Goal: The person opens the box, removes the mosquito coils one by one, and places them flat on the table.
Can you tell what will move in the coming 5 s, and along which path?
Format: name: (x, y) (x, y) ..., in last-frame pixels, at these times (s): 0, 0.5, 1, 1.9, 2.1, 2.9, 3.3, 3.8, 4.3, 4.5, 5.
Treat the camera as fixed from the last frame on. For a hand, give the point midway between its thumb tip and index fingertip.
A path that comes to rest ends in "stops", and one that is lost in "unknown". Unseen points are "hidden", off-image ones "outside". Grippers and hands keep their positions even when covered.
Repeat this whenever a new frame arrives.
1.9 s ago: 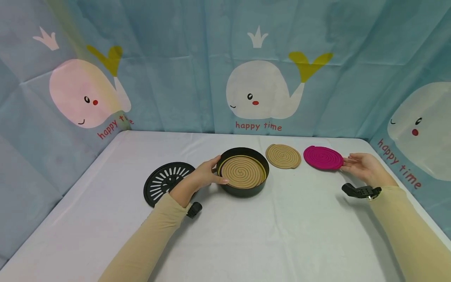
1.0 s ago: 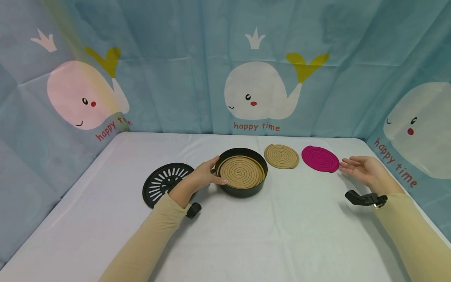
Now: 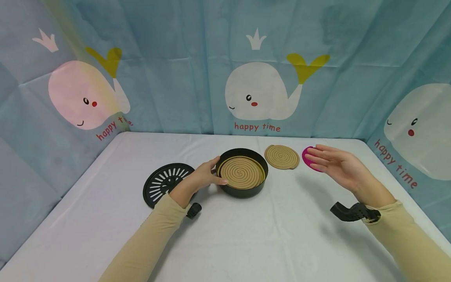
tan mosquito coil: (241, 172) (241, 172) (241, 172) (240, 172) (239, 173) (240, 171) (239, 170) (242, 170) (259, 165) (268, 167) (282, 173)
right hand: (317, 148) (288, 154) (268, 155) (251, 155) (251, 155) (251, 154) (245, 159) (250, 158) (268, 153) (276, 154) (290, 159)

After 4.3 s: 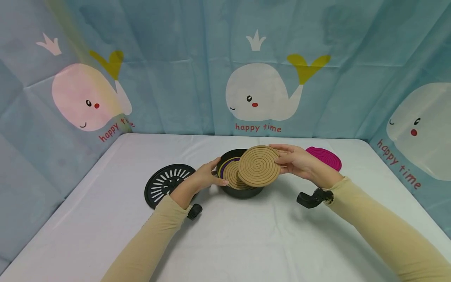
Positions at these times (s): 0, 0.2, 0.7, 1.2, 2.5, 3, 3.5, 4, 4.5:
tan mosquito coil: (259, 166) (268, 167) (282, 174) (292, 180) (289, 192) stops
right hand: (269, 153) (276, 154) (291, 160) (299, 166) (300, 176) (305, 174) (307, 172) (295, 165) (279, 160)

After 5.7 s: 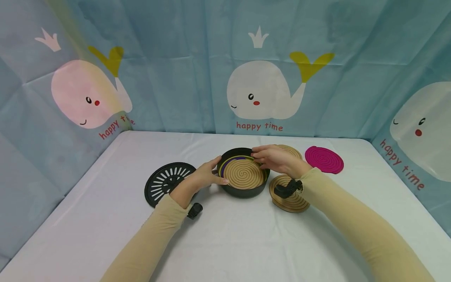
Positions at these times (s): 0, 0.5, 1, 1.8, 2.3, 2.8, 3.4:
tan mosquito coil: (243, 174) (243, 174) (244, 174) (242, 173) (242, 171) (241, 171) (249, 166)
right hand: (249, 152) (246, 154) (246, 153) (247, 152) (245, 154) (243, 161) (255, 155)

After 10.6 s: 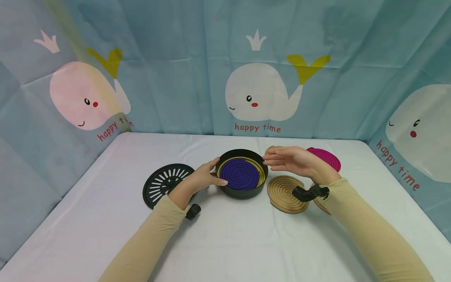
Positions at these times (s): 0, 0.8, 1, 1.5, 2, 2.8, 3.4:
purple mosquito coil: (240, 174) (240, 174) (240, 174) (239, 174) (238, 173) (238, 170) (246, 167)
right hand: (267, 152) (249, 156) (250, 154) (246, 156) (247, 155) (243, 161) (253, 156)

